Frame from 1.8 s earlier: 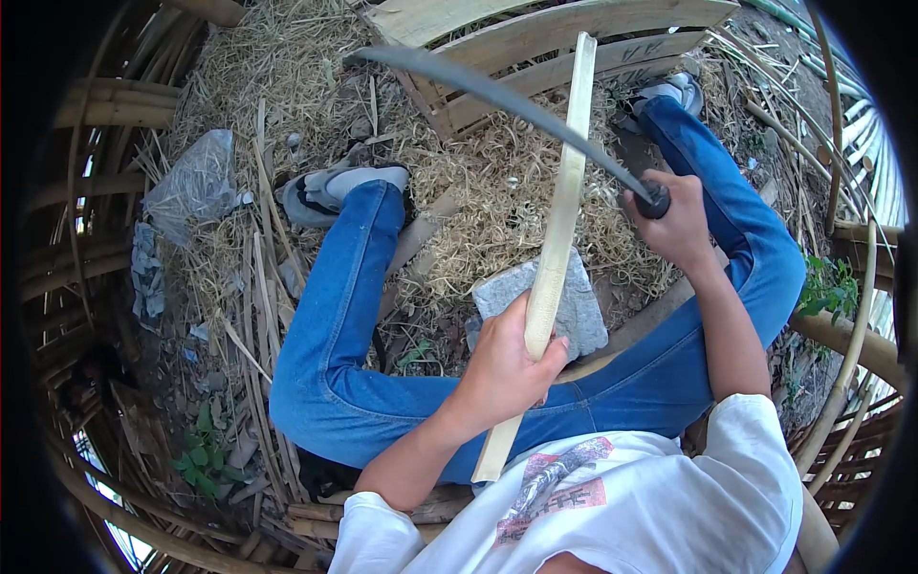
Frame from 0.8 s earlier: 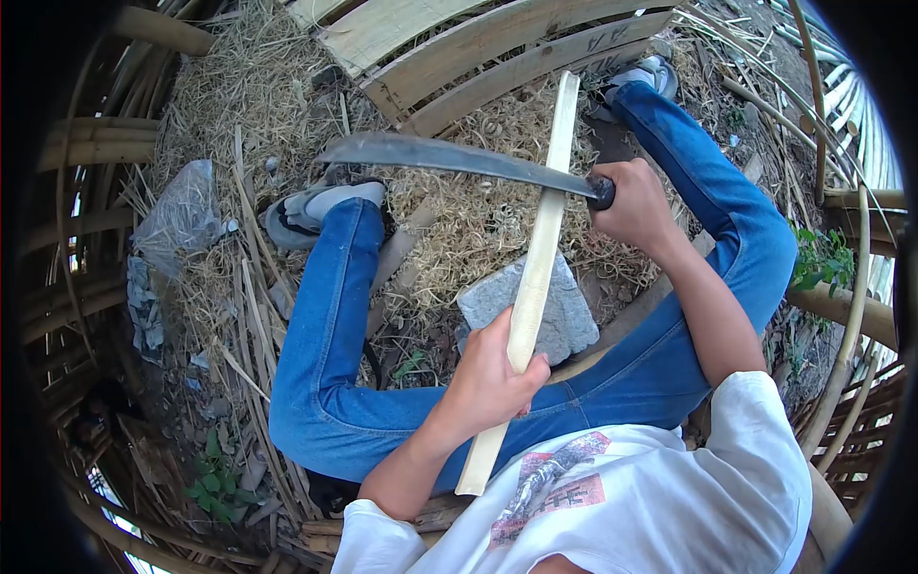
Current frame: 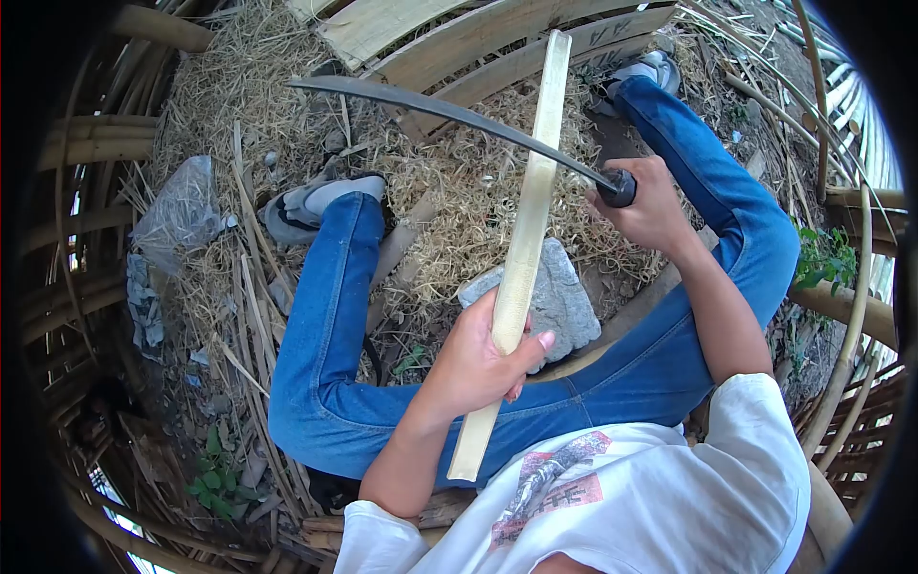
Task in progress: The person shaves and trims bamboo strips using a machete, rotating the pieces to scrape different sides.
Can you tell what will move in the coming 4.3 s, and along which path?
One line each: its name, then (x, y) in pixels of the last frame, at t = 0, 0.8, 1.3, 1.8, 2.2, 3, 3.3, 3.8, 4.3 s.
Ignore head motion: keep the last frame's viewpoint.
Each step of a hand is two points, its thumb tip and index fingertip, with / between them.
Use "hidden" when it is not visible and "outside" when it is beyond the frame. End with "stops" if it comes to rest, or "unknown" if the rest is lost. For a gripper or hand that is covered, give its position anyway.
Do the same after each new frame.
machete with black handle: (485, 123) (480, 176) (489, 213) (516, 159) (532, 151) (722, 50) (621, 42) (529, 132) (527, 115)
pale bamboo strip: (524, 251) (525, 229) (531, 255) (560, 234) (565, 214) (573, 229) (550, 260) (560, 307) (497, 311)
left hand: (555, 334)/(527, 325) (540, 314)/(520, 307) (547, 322)/(523, 314) (549, 346)/(524, 336) (538, 337)/(522, 332) (544, 345)/(523, 334) (556, 340)/(532, 331) (573, 371)/(554, 357) (422, 270)/(509, 340)
right hand: (599, 198)/(611, 196) (615, 210)/(614, 201) (609, 220)/(606, 208) (648, 190)/(640, 177) (658, 178)/(660, 160) (727, 117)/(734, 123) (672, 132)/(686, 136) (633, 191)/(632, 161) (618, 202)/(622, 187)

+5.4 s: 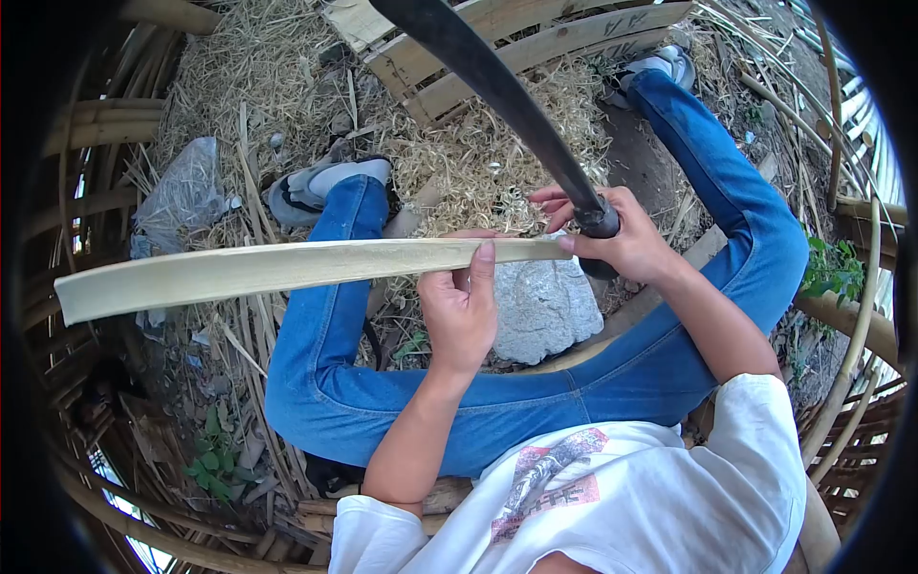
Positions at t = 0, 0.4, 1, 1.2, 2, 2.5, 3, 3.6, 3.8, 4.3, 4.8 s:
machete with black handle: (509, 100) (593, 77) (609, 75) (677, 68) (688, 112) (578, 135) (511, 121) (481, 128) (462, 181) (445, 275) (457, 288)
pale bamboo strip: (351, 260) (390, 210) (442, 191) (513, 160) (563, 259) (545, 266) (545, 276) (532, 245) (531, 250) (518, 248) (519, 250)
left hand: (489, 244)/(491, 235) (516, 260)/(518, 244) (522, 265)/(505, 270) (538, 276)/(510, 273) (587, 324)/(567, 292) (578, 298)/(556, 291) (567, 305)/(554, 296) (549, 281)/(549, 283) (540, 279)/(548, 281) (545, 297)/(539, 297) (546, 316)/(535, 309)
right hand: (560, 245)/(553, 231) (596, 200)/(586, 188) (599, 187)/(593, 173) (633, 155)/(628, 141) (645, 143)/(642, 140) (591, 180)/(611, 174) (585, 191)/(604, 183) (577, 209)/(598, 203) (563, 232)/(585, 227) (566, 280)/(562, 267) (572, 271)/(572, 251)

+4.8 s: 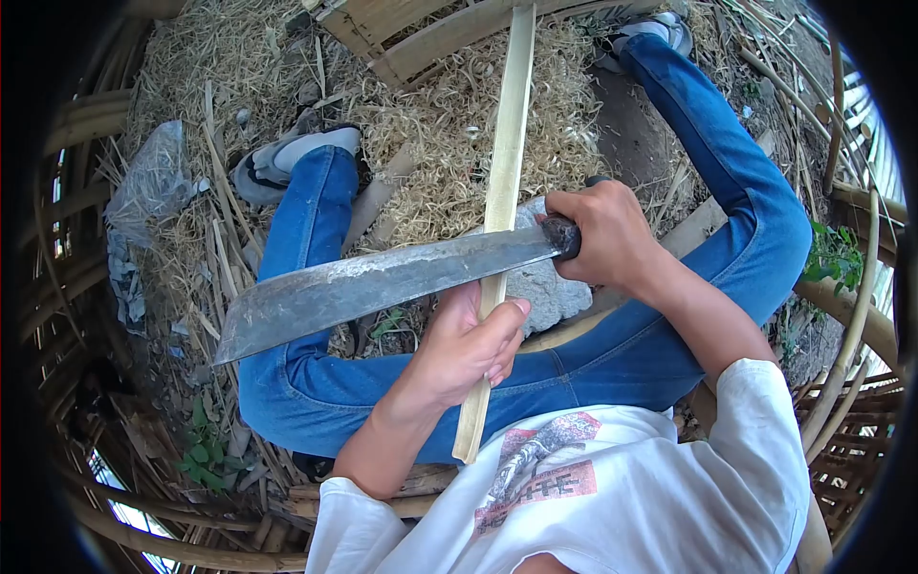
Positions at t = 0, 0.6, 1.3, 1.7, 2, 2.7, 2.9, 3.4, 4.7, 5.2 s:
machete with black handle: (430, 268) (435, 237) (435, 159) (461, 176) (494, 140) (579, 20) (675, 12) (475, 92) (451, 199) (533, 41)
pale bamboo strip: (499, 227) (492, 247) (488, 242) (507, 237) (519, 238) (499, 266) (452, 268) (400, 254) (516, 220) (515, 246)
left hand: (531, 304)/(519, 295) (525, 312)/(520, 250) (526, 320)/(499, 305) (538, 332)/(511, 315) (536, 360)/(510, 340) (480, 443)/(454, 427) (454, 450)/(427, 438) (436, 408)/(410, 398) (532, 346)/(517, 280) (514, 400)/(492, 382)
right hand: (561, 248)/(560, 226) (567, 222)/(570, 202) (580, 195)/(578, 177) (604, 187)/(609, 167) (629, 165)/(635, 149) (686, 106)/(694, 89) (713, 93)/(716, 86) (608, 159)/(604, 144) (600, 192)/(608, 174) (657, 127)/(659, 109)

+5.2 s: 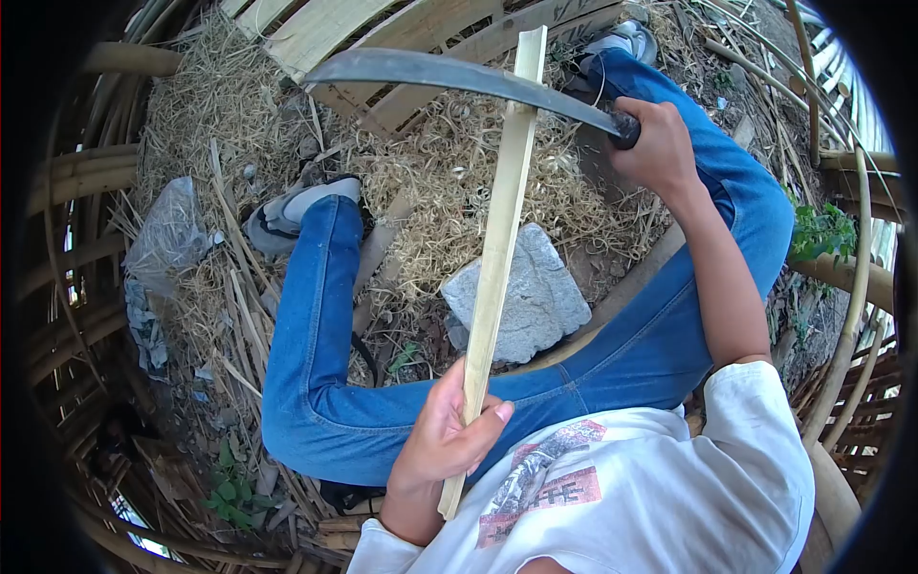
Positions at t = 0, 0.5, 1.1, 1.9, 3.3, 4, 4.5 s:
machete with black handle: (495, 82) (549, 26) (484, 92) (450, 109) (432, 260) (475, 122) (469, 120)
pale bamboo strip: (495, 270) (476, 294) (499, 275) (448, 254) (497, 215) (520, 228) (526, 233)
left hand: (510, 405)/(487, 390) (486, 422)/(460, 420) (501, 430)/(486, 390) (482, 391)/(458, 390) (528, 325)/(515, 284) (538, 348)/(532, 312) (535, 352)/(528, 328)
right hand: (618, 140)/(617, 123) (623, 112)/(634, 113) (619, 143)/(622, 129) (583, 160)/(599, 160) (562, 231)/(570, 216) (619, 159)/(621, 143) (614, 164)/(614, 147)

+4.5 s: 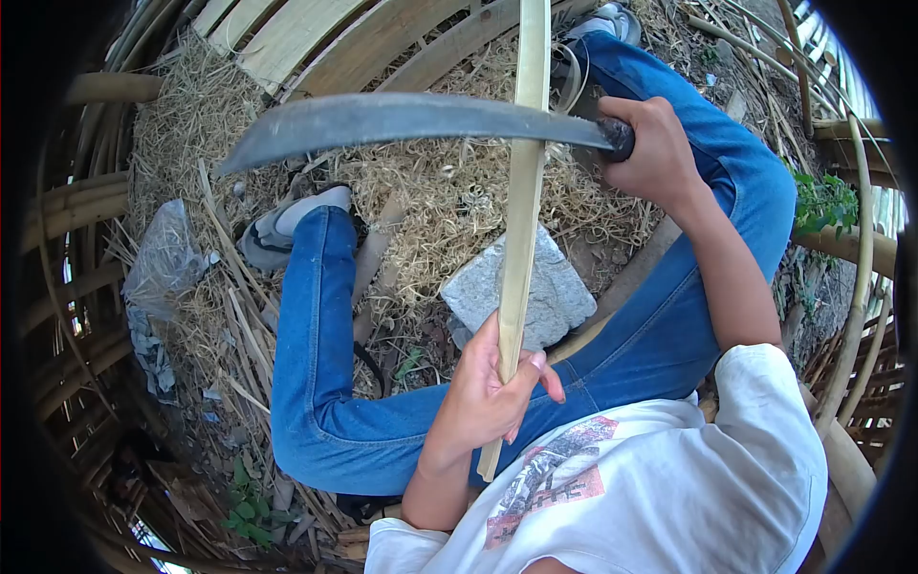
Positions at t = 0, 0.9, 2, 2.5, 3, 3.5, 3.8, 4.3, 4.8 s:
machete with black handle: (452, 116) outside (502, 64) (506, 37) (495, 63) (502, 55) (516, 40) (515, 37) (504, 45)
pale bamboo strip: (521, 230) (503, 283) (424, 260) (489, 287) (515, 305) (510, 306) (530, 308) (550, 306) (532, 288)
left hand: (540, 353)/(531, 329) (507, 436)/(494, 431) (469, 442)/(448, 439) (489, 446)/(474, 435) (499, 436)/(492, 409) (495, 435)/(487, 422) (495, 442)/(491, 425) stops
right hand: (608, 149)/(606, 131) (628, 95)/(632, 87) (614, 138)/(625, 93) (631, 123)/(633, 86) (631, 138)/(622, 103) (636, 128)/(635, 100) (639, 123)/(638, 84) (625, 117)/(635, 89) (617, 129)/(627, 94)

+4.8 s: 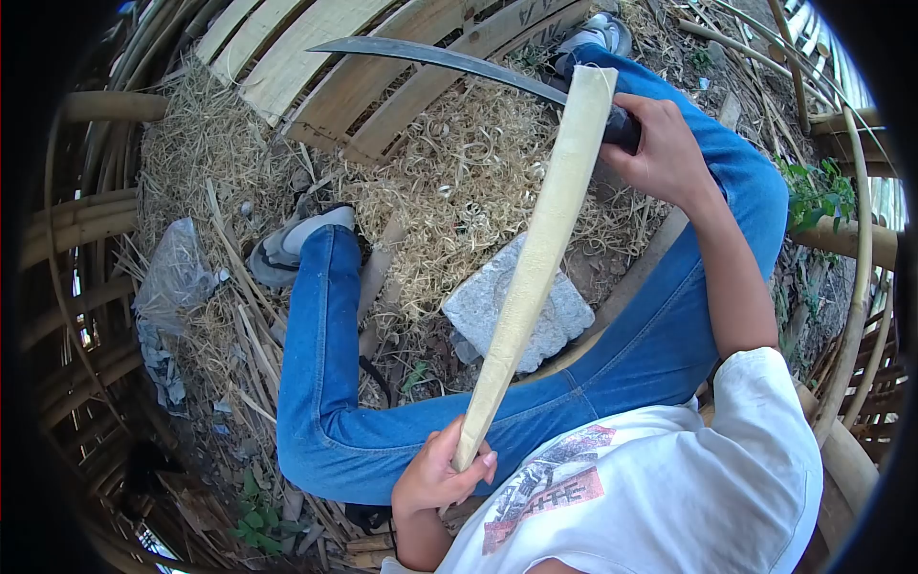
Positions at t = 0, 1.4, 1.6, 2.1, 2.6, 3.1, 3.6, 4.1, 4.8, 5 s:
machete with black handle: (488, 69) (482, 116) (514, 49) (451, 129) (497, 43) (441, 148) (439, 148) (443, 153) (446, 178) (438, 185)
pale bamboo strip: (525, 301) (441, 294) (442, 296) (419, 278) (355, 279) (455, 252) (353, 224) (374, 246) (482, 215) (473, 220)
left hand: (491, 455)/(489, 433) (464, 421)/(452, 422) (460, 430)/(450, 429) (419, 410)/(411, 416) (365, 411)/(353, 405) (469, 347)/(442, 336) (443, 359)/(416, 343) (436, 314)/(456, 304) (514, 293)/(512, 303) (495, 292)/(496, 310)
right hand: (600, 144)/(609, 108) (605, 153)/(601, 133) (623, 117)/(631, 106) (578, 166)/(587, 155) (590, 132)/(608, 125) (578, 174)/(583, 158) (587, 175)/(590, 157) (586, 176)/(589, 161) (577, 187)/(579, 173) (566, 195)/(568, 182)

